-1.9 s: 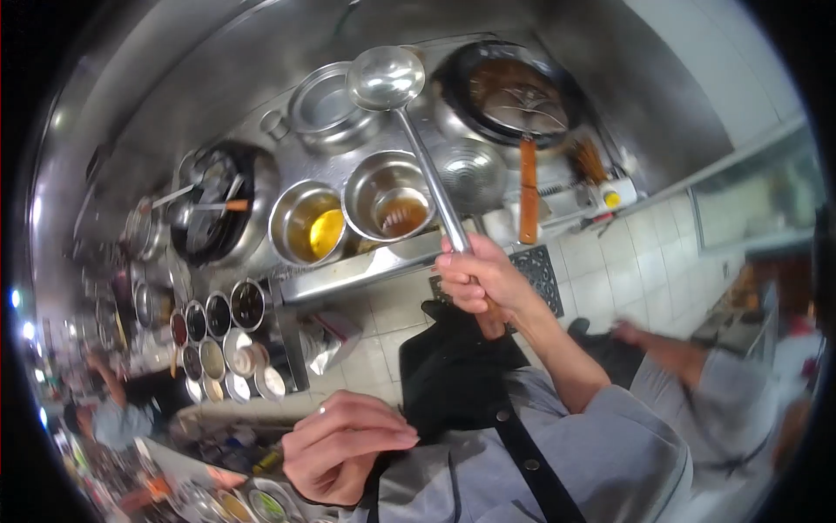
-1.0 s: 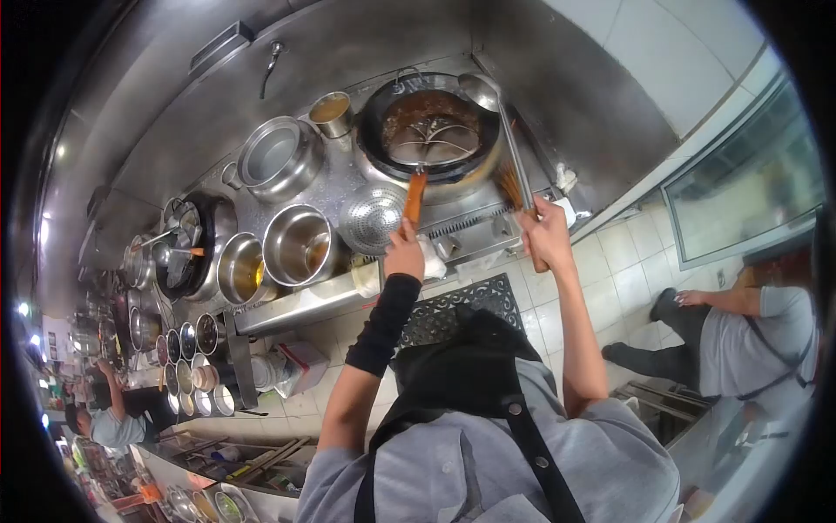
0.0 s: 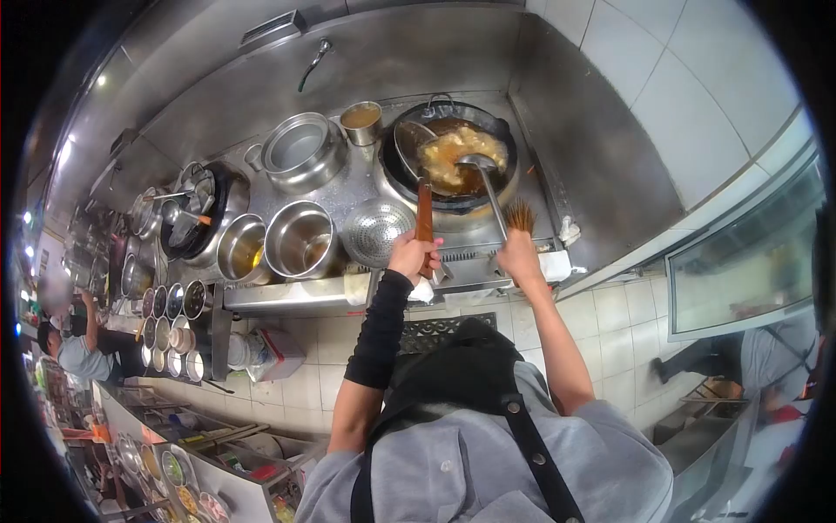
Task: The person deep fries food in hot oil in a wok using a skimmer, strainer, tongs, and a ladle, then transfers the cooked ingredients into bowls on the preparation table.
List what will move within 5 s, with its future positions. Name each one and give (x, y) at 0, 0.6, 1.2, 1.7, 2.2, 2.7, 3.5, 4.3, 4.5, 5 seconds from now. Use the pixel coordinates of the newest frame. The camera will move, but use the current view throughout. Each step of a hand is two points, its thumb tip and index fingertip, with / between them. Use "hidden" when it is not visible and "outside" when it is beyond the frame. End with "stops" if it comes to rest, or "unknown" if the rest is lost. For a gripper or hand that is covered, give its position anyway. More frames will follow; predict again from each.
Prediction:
steel ladle with wooden grip: (492, 200) (500, 174) (512, 196) (519, 173) (458, 118) (497, 138) (481, 189) (491, 172) (490, 171) (519, 171)
mesh strainer with wooden handle: (421, 167) (406, 145) (402, 143) (409, 145) (406, 169) (407, 155) (435, 183) (409, 174) (401, 176) (331, 211)
batch of pale fried food pieces: (455, 154) (446, 152) (446, 152) (446, 152) (446, 152) (457, 153) (448, 170) (424, 154) (417, 155) (345, 184)
left hand: (433, 247)/(432, 231) (413, 225)/(417, 221) (412, 226)/(416, 213) (425, 253)/(425, 227) (464, 229)/(463, 223) (436, 232)/(437, 219) (435, 234)/(439, 224) (403, 267)/(408, 248) (396, 284)/(399, 259) (354, 366)/(354, 335)
right hand: (508, 248)/(510, 243) (515, 221)/(515, 218) (524, 257)/(528, 259) (546, 245)/(546, 244) (505, 133)/(500, 130) (532, 158)/(532, 161) (500, 240)/(500, 246) (508, 231)/(513, 237) (506, 232)/(509, 236) (529, 227)/(531, 225)

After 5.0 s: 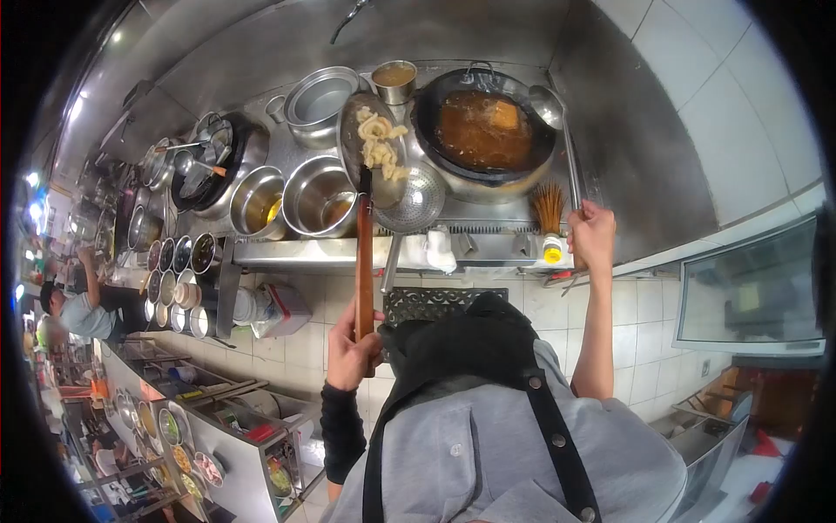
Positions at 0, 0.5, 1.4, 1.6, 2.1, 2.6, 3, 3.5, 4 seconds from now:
steel ladle with wooden grip: (568, 154) (560, 150) (565, 147) (554, 145) (546, 128) (513, 135) (448, 152) (355, 195) (355, 198)
mesh strainer with wooden handle: (367, 170) (382, 152) (490, 124) (496, 132) (490, 111) (470, 95) (360, 120) (231, 180) (253, 121)
batch of pale fried food pieces: (380, 143) (409, 200) stops
golden-brown fried block: (503, 116) (503, 116) (503, 116) (528, 117) (501, 93) (487, 86) (412, 115) (324, 190) (337, 210)
left hand: (376, 339)/(378, 306) (393, 316)/(385, 271) (484, 187)/(488, 172) (476, 199)/(486, 181) (472, 232)/(476, 203) (452, 256)/(453, 209) (381, 285)/(370, 239) (300, 317)/(281, 285) (294, 281)/(281, 243)
right hand: (571, 213)/(572, 211) (567, 211)/(568, 215) (562, 192)/(561, 198) (557, 199)/(559, 206) (554, 202)/(555, 203) (522, 177)/(519, 181) (490, 197)/(474, 196) (382, 208)/(387, 212) (427, 262)/(419, 238)

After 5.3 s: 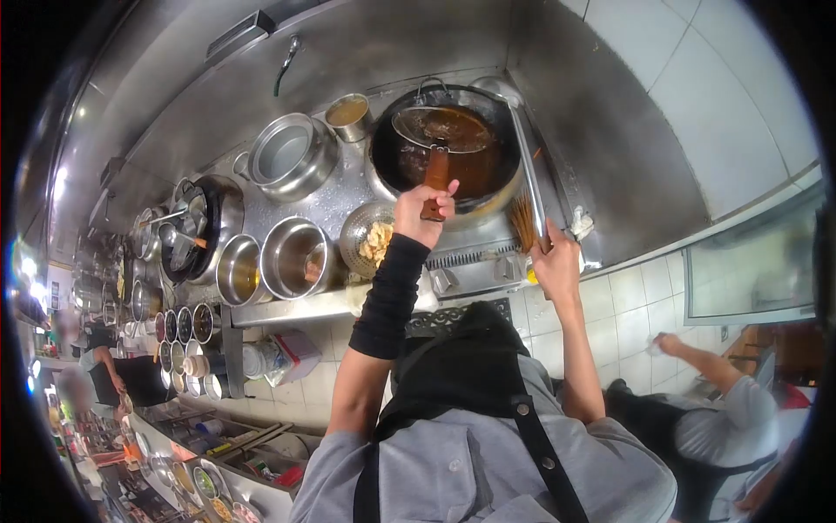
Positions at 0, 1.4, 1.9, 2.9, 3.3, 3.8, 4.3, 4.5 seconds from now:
steel ladle with wooden grip: (524, 150) (551, 238) (547, 230) (527, 199) (435, 236) (425, 231) (417, 256) (416, 240)
mesh strainer with wooden handle: (440, 141) (292, 184) (272, 291) (294, 268) stops
left hand: (436, 195)/(440, 184) (302, 277)/(292, 247) (310, 403)/(310, 382) (377, 320)/(379, 322) (382, 328)/(375, 341) (385, 331)/(380, 341) (386, 326)/(383, 331) (382, 325)/(381, 330)
right hand: (542, 245)/(547, 219) (558, 309)/(567, 309) (548, 302)/(556, 294) (526, 290)/(525, 276) (490, 320)/(489, 292) (489, 317)/(487, 288) (493, 329)/(484, 303) (493, 323)/(485, 293)

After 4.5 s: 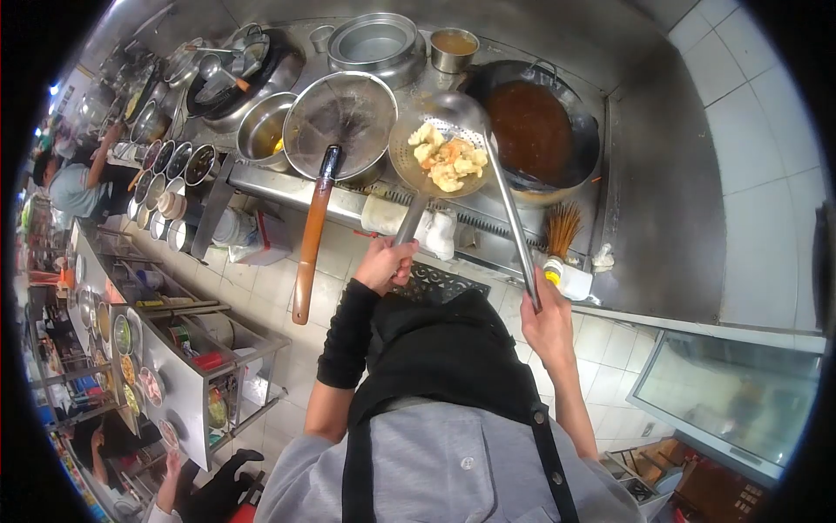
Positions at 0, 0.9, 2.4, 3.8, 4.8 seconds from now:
steel ladle with wooden grip: (500, 183) (537, 126) (306, 165) (90, 292) (61, 295)
perforated steel skimmer: (438, 154) (449, 93) (393, 184) stops
batch of pale fried food pieces: (448, 158) (453, 93) (260, 109) (73, 300) (52, 305)
left hand: (417, 246)/(411, 250) (437, 223)/(431, 220) (357, 322)/(358, 321) (176, 365)/(181, 360) (67, 383)/(67, 389)
right hand: (529, 298)/(537, 266) (538, 264)/(552, 232) (372, 219)/(353, 214) (99, 286)/(101, 290) (64, 288)/(66, 291)

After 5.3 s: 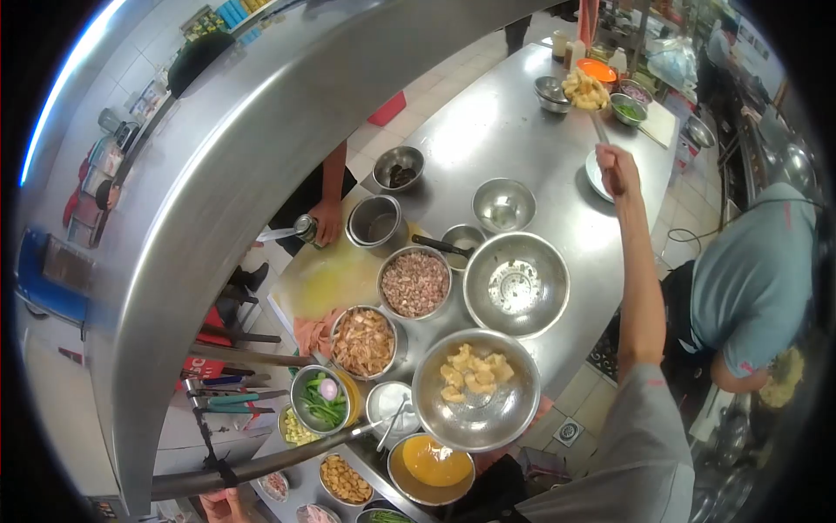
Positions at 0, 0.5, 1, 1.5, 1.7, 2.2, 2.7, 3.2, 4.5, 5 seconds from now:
steel ladle with wooden grip: (600, 127) (572, 102) (583, 128) (528, 407) outside outside hidden hidden outside outside
batch of pale fried food pieces: (585, 90) (557, 84) (557, 99) (557, 99) hidden hidden hidden hidden hidden hidden
left hand: (228, 484)/(228, 493) (229, 488)/(234, 491) (229, 484)/(231, 495) outside outside outside unknown
right hand: (600, 147)/(595, 151) (568, 119)/(574, 123) (566, 140)/(575, 149) (519, 445)/(522, 456) outside outside unknown

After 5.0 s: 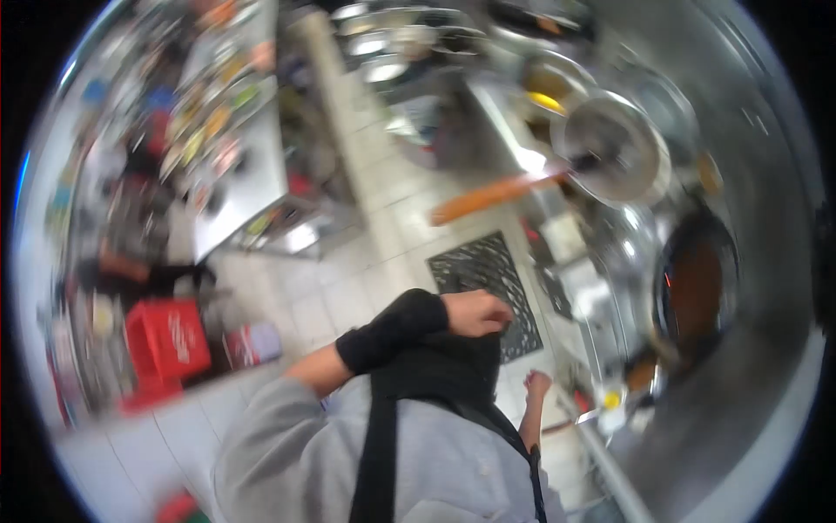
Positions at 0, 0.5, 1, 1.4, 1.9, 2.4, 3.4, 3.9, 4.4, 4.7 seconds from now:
perforated steel skimmer: (627, 248) (627, 248) (627, 248) (645, 261) (710, 172) (690, 198) (642, 251) (700, 193) (691, 224) (647, 273)
left hand: (495, 327)/(507, 318) (491, 357)/(498, 350) (546, 316)/(560, 290) (600, 294)/(596, 295) (700, 238)/(697, 243) (693, 213)/(689, 208) (609, 282)/(600, 276) (699, 245)/(694, 239) (692, 237)/(686, 220) (610, 284)/(599, 288)
right hand: (533, 371)/(529, 370) (556, 373)/(555, 373) (581, 368)/(582, 369) (559, 380)/(550, 367) (539, 404)/(525, 399) (546, 405)/(532, 401) (539, 390)/(525, 390) (537, 385)/(525, 383) (532, 391)/(521, 390) (567, 381)/(565, 377)

